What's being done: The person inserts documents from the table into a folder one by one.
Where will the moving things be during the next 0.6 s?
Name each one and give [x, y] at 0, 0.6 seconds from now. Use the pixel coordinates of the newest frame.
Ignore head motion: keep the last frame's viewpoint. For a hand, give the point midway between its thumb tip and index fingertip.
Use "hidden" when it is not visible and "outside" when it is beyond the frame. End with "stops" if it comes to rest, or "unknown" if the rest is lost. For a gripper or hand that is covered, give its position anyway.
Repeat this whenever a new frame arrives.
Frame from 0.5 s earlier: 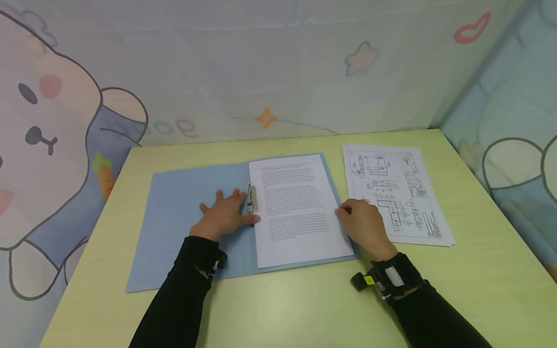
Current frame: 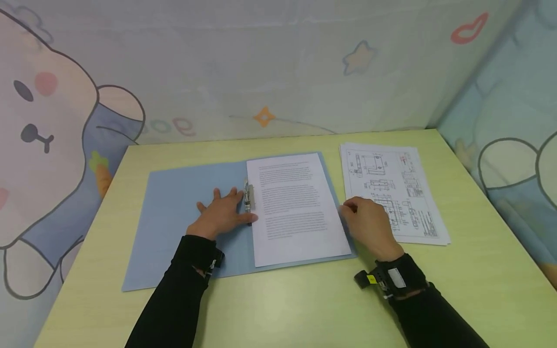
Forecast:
right hand: [345, 204] [363, 210]

